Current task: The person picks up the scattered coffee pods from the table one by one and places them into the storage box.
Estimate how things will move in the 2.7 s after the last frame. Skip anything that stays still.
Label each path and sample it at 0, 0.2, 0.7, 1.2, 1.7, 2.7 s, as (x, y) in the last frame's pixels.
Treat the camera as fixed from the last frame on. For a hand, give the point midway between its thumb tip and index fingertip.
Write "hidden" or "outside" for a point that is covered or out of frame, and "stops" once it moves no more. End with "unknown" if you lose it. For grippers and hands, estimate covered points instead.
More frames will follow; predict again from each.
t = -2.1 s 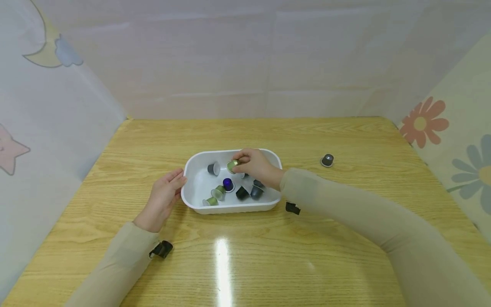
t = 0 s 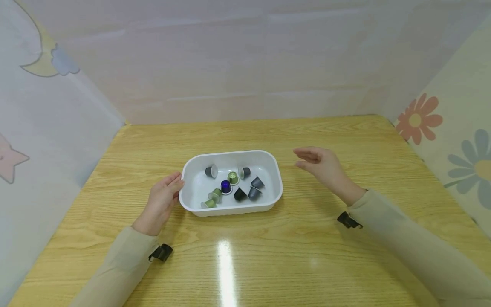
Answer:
right hand: (301, 157) (309, 155) (322, 151) (329, 153) stops

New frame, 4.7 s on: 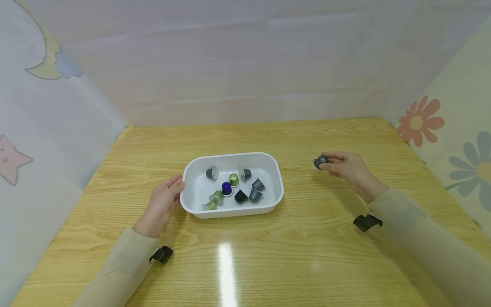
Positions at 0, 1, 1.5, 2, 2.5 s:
dark gray coffee pod: (320, 162) (305, 155) (288, 157) (276, 160) (263, 162)
right hand: (327, 159) (313, 151) (296, 154) (282, 158) (269, 161)

